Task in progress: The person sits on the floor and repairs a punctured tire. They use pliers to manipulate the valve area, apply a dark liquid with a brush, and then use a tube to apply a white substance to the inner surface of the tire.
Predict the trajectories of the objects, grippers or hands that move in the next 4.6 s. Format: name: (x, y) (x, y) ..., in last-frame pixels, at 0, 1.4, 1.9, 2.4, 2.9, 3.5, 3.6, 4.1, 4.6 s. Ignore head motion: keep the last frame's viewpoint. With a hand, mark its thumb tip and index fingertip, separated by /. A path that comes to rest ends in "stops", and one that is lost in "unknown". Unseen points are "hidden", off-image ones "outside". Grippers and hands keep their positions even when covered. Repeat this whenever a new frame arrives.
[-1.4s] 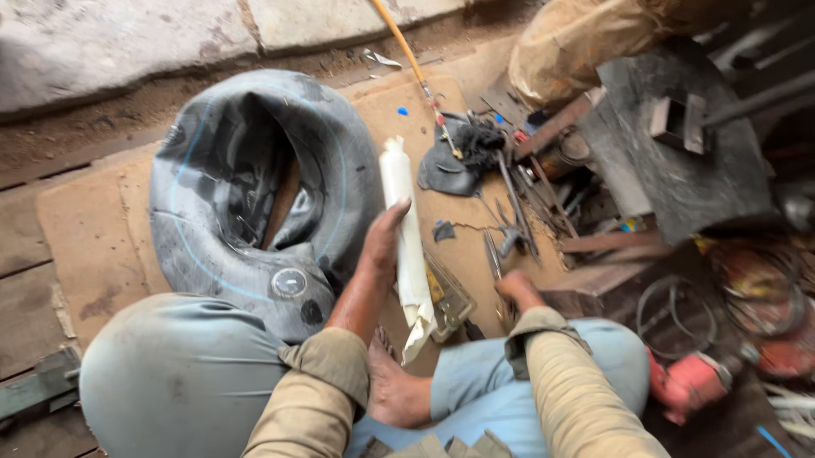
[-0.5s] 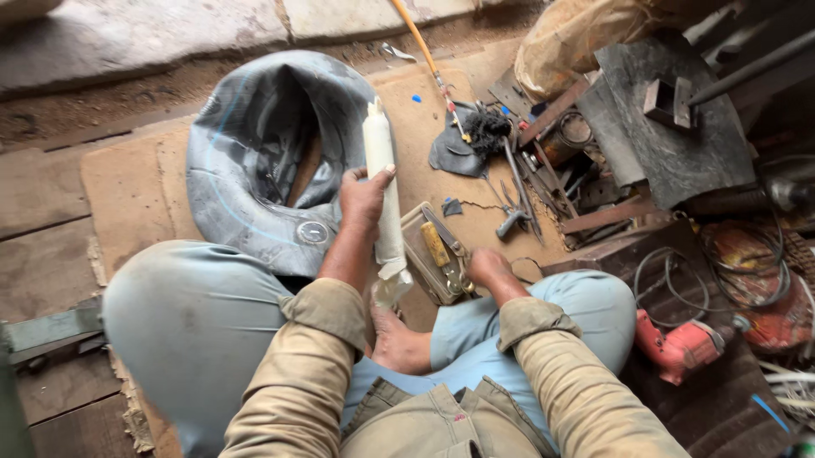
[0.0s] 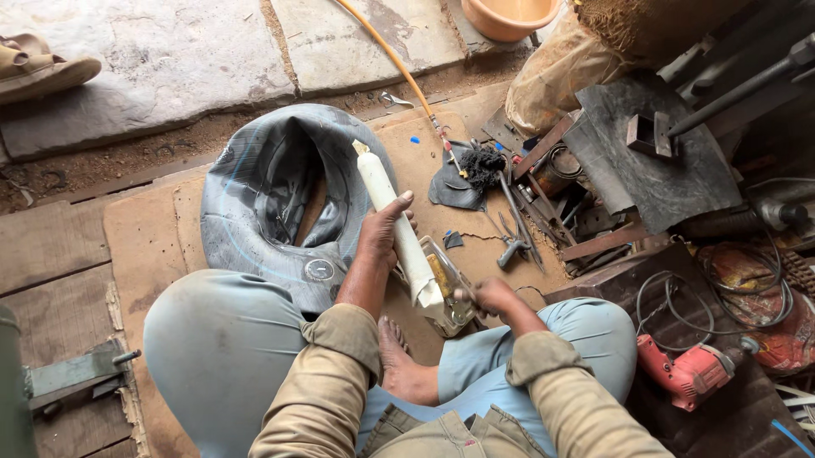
white-backed roll of patch rubber: (399, 229) (494, 234) (468, 226) (459, 234) (455, 240) (419, 249) (418, 252) (422, 235) (415, 230)
large metal scissors: (460, 282) (538, 224) (514, 220) (508, 223) (503, 228) (493, 229) (489, 230) (448, 311) (436, 301)
left hand: (407, 196)/(400, 202) (585, 322)/(540, 297) (460, 211)/(441, 208) (461, 228)/(445, 228) (457, 236)/(438, 230) (423, 248)/(416, 239) (425, 251)/(415, 243) (422, 258)/(422, 257) (414, 240)/(415, 242)
right hand: (455, 294)/(469, 304) (497, 248)/(490, 245) (482, 246)/(464, 237) (469, 253)/(465, 244) (464, 250)/(458, 248) (470, 246)/(475, 260) (464, 250)/(474, 263) (463, 314)/(468, 358) (446, 297)/(444, 340)

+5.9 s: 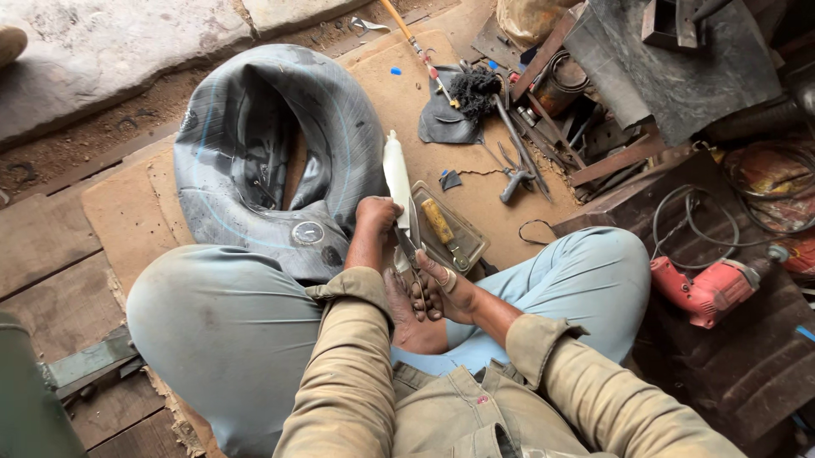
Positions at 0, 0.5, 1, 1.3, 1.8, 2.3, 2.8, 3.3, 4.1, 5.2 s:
white-backed roll of patch rubber: (400, 193) (388, 173) (356, 210) (354, 214) (352, 213) (356, 213) (353, 214) (355, 214) (358, 212) (377, 197)
large metal scissors: (413, 254) (409, 240) (383, 257) (386, 258) (388, 256) (390, 255) (389, 253) (388, 255) (382, 250) (388, 246)
left hand: (403, 207)/(401, 207) (390, 194)/(384, 185) (365, 224)/(362, 218) (365, 225)/(357, 218) (377, 242)/(368, 233) (381, 245)/(368, 226) (380, 246)/(362, 223) (381, 243)/(376, 235) (382, 235)/(387, 237) (379, 221)/(380, 224)
right hand: (425, 252)/(419, 296) (417, 259)/(409, 290) (384, 272)/(398, 301) (389, 278)/(406, 300) (397, 270)/(424, 288) (396, 271)/(422, 286) (400, 268)/(433, 277) (401, 277)/(431, 282) (388, 271)/(417, 274) (391, 264)/(414, 283)

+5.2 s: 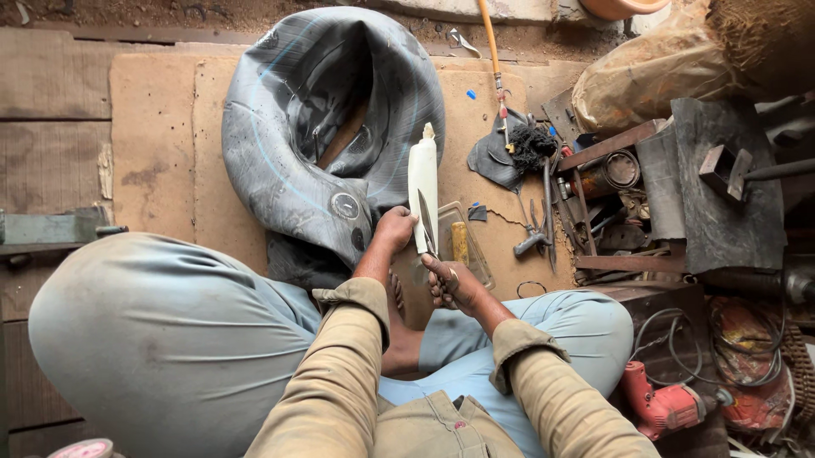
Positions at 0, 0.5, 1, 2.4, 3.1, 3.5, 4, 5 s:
large metal scissors: (430, 239) (431, 234) (431, 230) (428, 200) (429, 186) (427, 185) (426, 174) (422, 163)
left hand: (416, 215)/(413, 218) (417, 215)/(419, 218) (415, 209)/(416, 217) (417, 196)/(417, 203) (417, 185)/(417, 191) (416, 181)/(417, 187) (415, 181)/(416, 184) (414, 172)/(415, 175)
right hand: (427, 255)/(436, 283) (424, 249)/(432, 276) (419, 246)/(422, 271) (418, 217)/(420, 245) (416, 206)/(422, 232) (416, 207)/(417, 228) (420, 196)/(422, 222) (417, 186)/(418, 210)

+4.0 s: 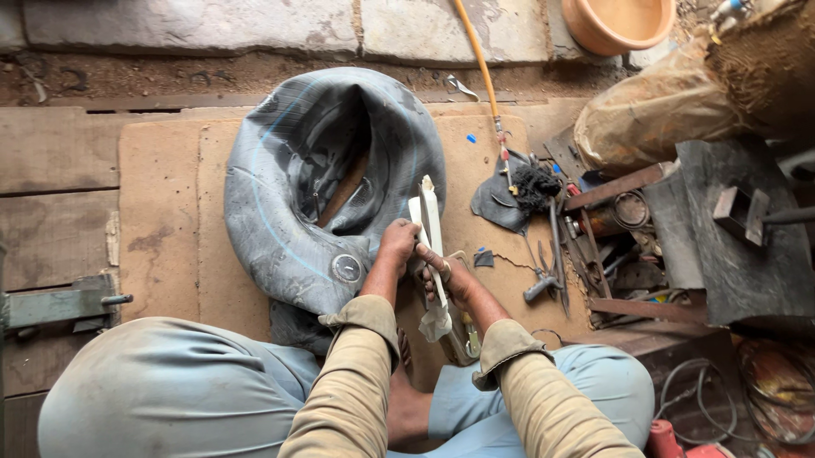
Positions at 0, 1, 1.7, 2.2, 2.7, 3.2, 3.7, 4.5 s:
white-backed roll of patch rubber: (433, 248) (435, 246) (439, 254) (438, 247) (434, 249) (485, 267) (490, 250) (612, 314)
large metal scissors: (427, 233) (422, 221) (425, 213) (497, 255) (486, 276) (491, 289) stops
small black rubber patch strip with white backing: hidden hidden (413, 219) (409, 223) (417, 227) (471, 250) (455, 225) (469, 210)
left hand: (417, 224)/(418, 227) (415, 216)/(416, 219) (412, 223)/(415, 221) (417, 232)/(410, 231) (442, 248)/(416, 235) (486, 279)/(480, 258) (467, 242)/(464, 237) (472, 221)/(475, 225)
right hand: (422, 249)/(427, 274) (419, 239)/(422, 260) (419, 233)/(422, 257) (480, 269)/(488, 283) (490, 291)/(498, 286) (524, 195)/(505, 203) (463, 265)/(455, 266) (628, 305)/(620, 303)

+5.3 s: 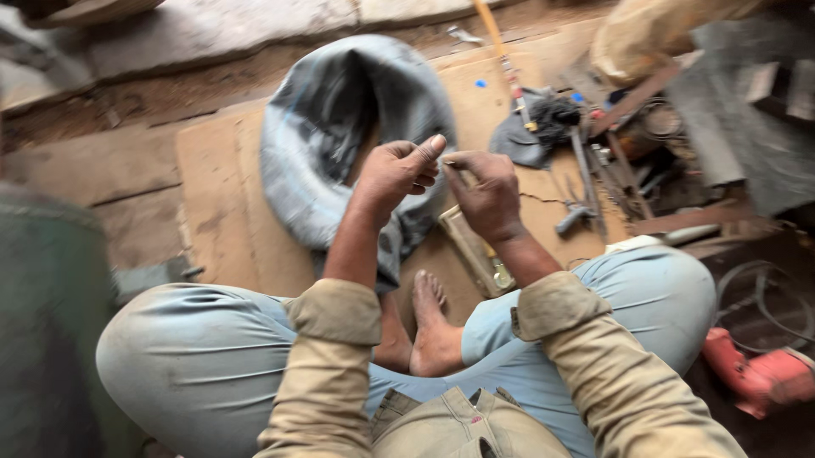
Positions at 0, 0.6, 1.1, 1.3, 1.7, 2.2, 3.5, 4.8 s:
small black rubber patch strip with white backing: (441, 159) (371, 224) (378, 237) (384, 236) (407, 224) (401, 197) (338, 250) (341, 250)
gray deflated inner tube: (357, 146) (357, 146) (357, 146) (357, 146) (357, 146) (344, 161) (342, 154) (345, 153)
left hand: (434, 145)/(429, 171) (364, 223)/(370, 222) (374, 236)/(372, 236) (373, 242)/(371, 242) (378, 243)/(384, 244) (383, 256)/(362, 263) (315, 256)/(322, 250) (336, 258)/(330, 250)
right hand: (448, 171)/(451, 162) (386, 219)/(378, 206) (382, 238)/(385, 232) (394, 231)/(396, 229) (440, 205)/(432, 205) (410, 202)/(407, 183) (344, 254)/(332, 231) (347, 255)/(344, 237)

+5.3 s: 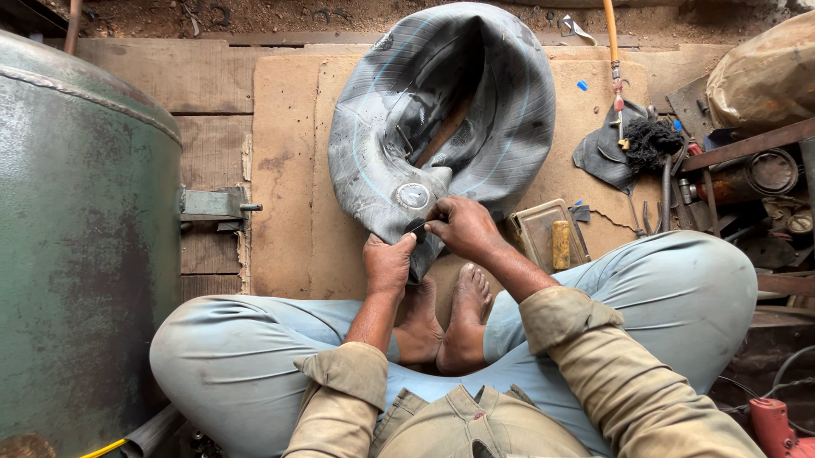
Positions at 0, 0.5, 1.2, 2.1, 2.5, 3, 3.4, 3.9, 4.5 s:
large metal scissors: hidden hidden hidden (590, 246) (590, 246) (590, 246) (598, 251) (639, 240) (518, 276)
small black rubber patch strip with white backing: (423, 229) (421, 228) (420, 230) (435, 224) (463, 208) (475, 213) (485, 211) stops
gray deflated inner tube: (442, 127) (442, 128) (445, 128) (448, 129) (452, 127) (461, 115) (469, 115) (466, 120) (442, 123)
left hand: (414, 234)/(409, 224) (413, 236)/(409, 223) (414, 235)/(408, 222) (408, 226)/(349, 215) (452, 211)/(455, 207) (457, 218)/(464, 203) (465, 219)/(474, 197) (468, 214)/(482, 200) (468, 209)/(477, 193)
right hand: (427, 228)/(435, 219) (426, 229)/(432, 220) (424, 227)/(433, 220) (448, 226)/(454, 216) (466, 224)/(464, 208) (625, 278)/(630, 276) (609, 285)/(606, 282) (626, 267)/(635, 270) (514, 322)/(541, 315)

